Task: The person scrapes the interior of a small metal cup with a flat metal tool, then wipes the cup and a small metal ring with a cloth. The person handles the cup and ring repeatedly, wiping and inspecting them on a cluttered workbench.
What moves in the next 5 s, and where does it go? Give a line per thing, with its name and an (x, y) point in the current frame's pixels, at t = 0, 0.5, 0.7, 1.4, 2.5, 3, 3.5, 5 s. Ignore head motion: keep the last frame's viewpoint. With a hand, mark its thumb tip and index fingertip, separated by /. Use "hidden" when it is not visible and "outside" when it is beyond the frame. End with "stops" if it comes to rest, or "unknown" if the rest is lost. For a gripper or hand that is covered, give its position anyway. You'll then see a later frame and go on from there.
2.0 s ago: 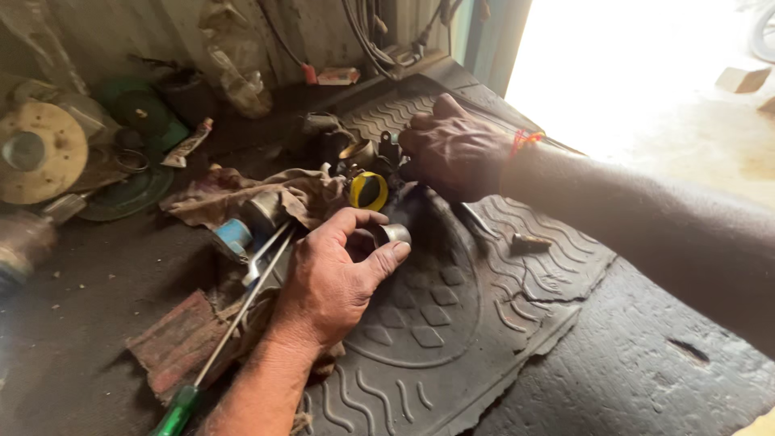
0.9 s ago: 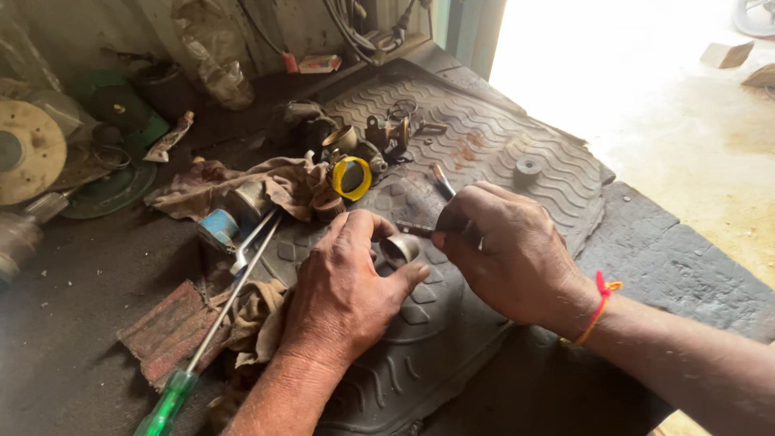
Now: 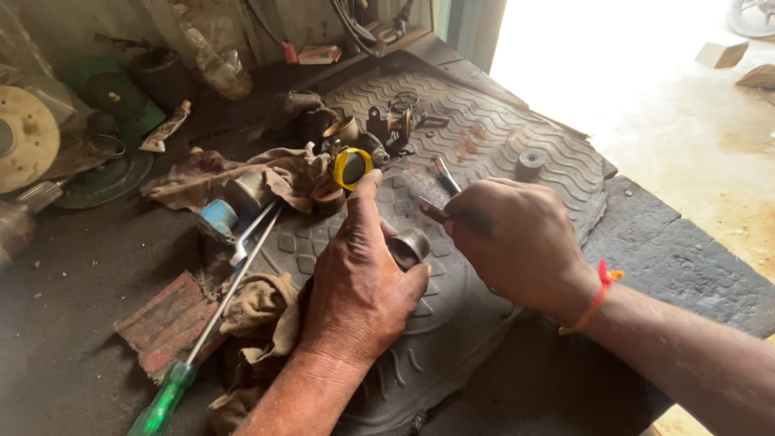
flat metal scraper blade: (434, 212) (435, 208) (424, 219) (446, 209) (425, 232) (434, 215) (418, 237) (418, 234)
left hand: (427, 268)/(370, 170) (426, 270)/(373, 168) (423, 269)/(374, 171) (429, 286)/(406, 240) (420, 273)/(386, 231) (421, 278)/(390, 231) (423, 272)/(379, 195) (415, 269)/(385, 181)
right hand: (444, 226)/(450, 217) (445, 223)/(449, 212) (440, 238)/(443, 227) (463, 222)/(465, 209) (440, 246)/(446, 239) (446, 230)/(458, 223) (437, 253)/(445, 243) (432, 252)/(439, 241)

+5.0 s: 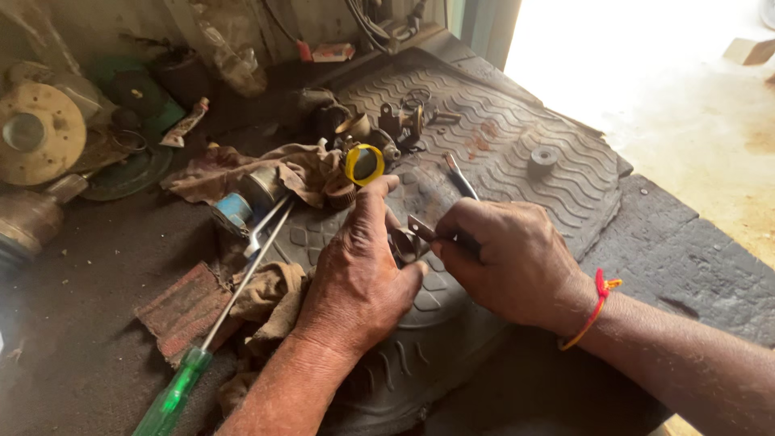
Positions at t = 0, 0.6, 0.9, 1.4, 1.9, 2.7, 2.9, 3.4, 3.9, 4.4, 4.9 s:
flat metal scraper blade: (424, 230) (425, 231) (427, 220) (430, 215) (429, 218) (424, 225) (427, 216) (431, 213) (432, 225) (430, 218) (431, 225)
left hand: (420, 266)/(391, 178) (421, 267)/(379, 172) (418, 264)/(377, 168) (427, 266)/(380, 178) (426, 269)/(385, 174) (426, 267)/(387, 171) (425, 272)/(389, 176) (426, 273)/(390, 177) (427, 266)/(374, 182) (429, 267)/(388, 181) (430, 266)/(394, 185)

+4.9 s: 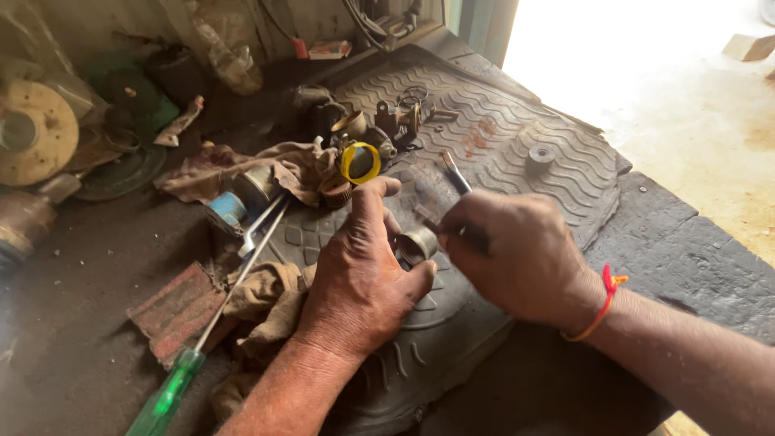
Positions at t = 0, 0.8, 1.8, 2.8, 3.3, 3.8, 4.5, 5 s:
flat metal scraper blade: (431, 224) (425, 229) (428, 218) (412, 244) (412, 245) (411, 244) (417, 246) (425, 235)
right hand: (441, 240)/(451, 234) (440, 235)/(448, 229) (440, 236)/(451, 229) (435, 249)/(438, 238) (435, 247)/(436, 237) (433, 250)/(436, 240) (432, 246)/(429, 231) (437, 248)/(434, 233)

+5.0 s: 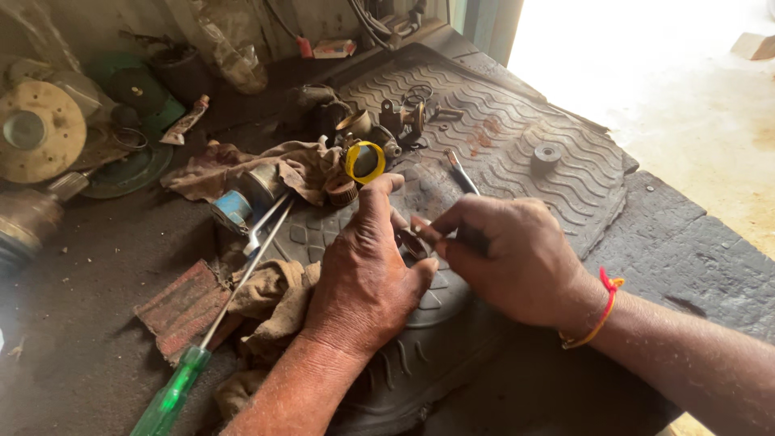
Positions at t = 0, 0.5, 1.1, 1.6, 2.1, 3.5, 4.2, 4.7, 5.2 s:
flat metal scraper blade: (427, 233) (418, 251) (433, 218) (430, 213) (423, 229) stops
left hand: (432, 260)/(396, 177) (427, 268)/(402, 228) (433, 261)/(398, 223) (433, 263)/(400, 224) (429, 264)/(398, 223) (430, 268)/(399, 221) (433, 271)/(401, 234) (433, 271)/(401, 226) (430, 266)/(406, 228)
right hand: (440, 245)/(436, 230) (439, 254)/(438, 238) (447, 233)/(446, 217) (440, 233)/(440, 228) (437, 244)/(438, 231) (434, 230)/(441, 228) (444, 246)/(445, 236) (445, 244)/(443, 234) (444, 236)/(441, 228)

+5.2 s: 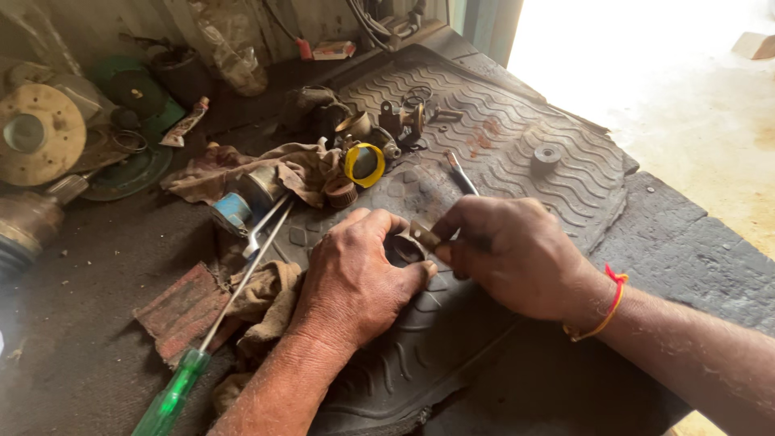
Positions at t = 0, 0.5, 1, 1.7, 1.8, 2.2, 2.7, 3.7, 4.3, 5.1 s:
flat metal scraper blade: (426, 237) (428, 235) (427, 229) (426, 174) (417, 164) (418, 217) (429, 206) (448, 180) (425, 224) (423, 225)
left hand: (430, 269)/(405, 231) (427, 266)/(403, 235) (433, 270)/(404, 228) (426, 272)/(396, 237) (430, 271)/(397, 235) (434, 267)/(401, 223) (438, 259)/(402, 220) (437, 262)/(402, 216) (442, 255)/(406, 223) (437, 256)/(406, 225)
right hand: (444, 239)/(440, 231) (443, 238)/(443, 230) (438, 238)/(441, 226) (443, 183)/(433, 163) (437, 166)/(438, 159) (433, 216)/(443, 202) (438, 208)/(441, 197) (451, 184)/(444, 180) (432, 224)/(439, 223) (434, 226)/(435, 216)

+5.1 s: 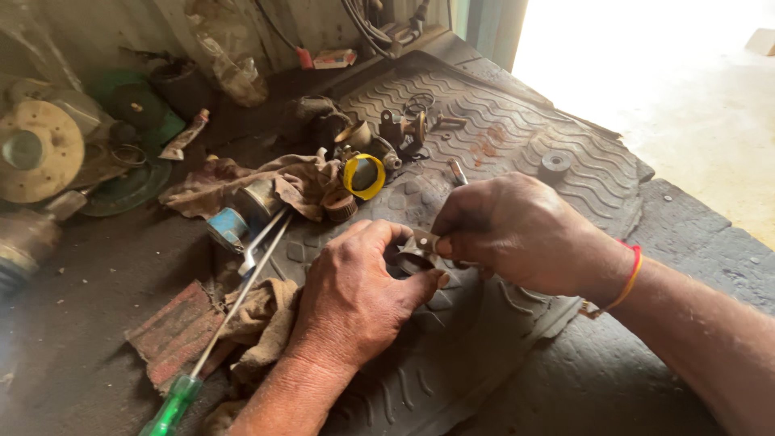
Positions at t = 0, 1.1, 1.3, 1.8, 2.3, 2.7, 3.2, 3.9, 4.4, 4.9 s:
flat metal scraper blade: (425, 242) (428, 221) (427, 241) (425, 238) (423, 236) (422, 247) (432, 205) (418, 248) (413, 250) (421, 242)
left hand: (440, 275)/(407, 242) (445, 278)/(407, 245) (443, 285)/(409, 244) (445, 287)/(408, 241) (442, 289)/(406, 242) (446, 283)/(411, 239) (440, 285)/(403, 247) (439, 282)/(407, 243) (438, 286)/(406, 241) (434, 290)/(403, 246)
right hand: (437, 244)/(437, 233) (444, 228)/(441, 226) (441, 233)/(438, 229) (440, 235)/(439, 229) (437, 238)/(439, 234) (435, 236)/(435, 232) (448, 205)/(449, 197) (433, 240)/(433, 237) (436, 250)/(433, 242) (437, 245)/(436, 238)

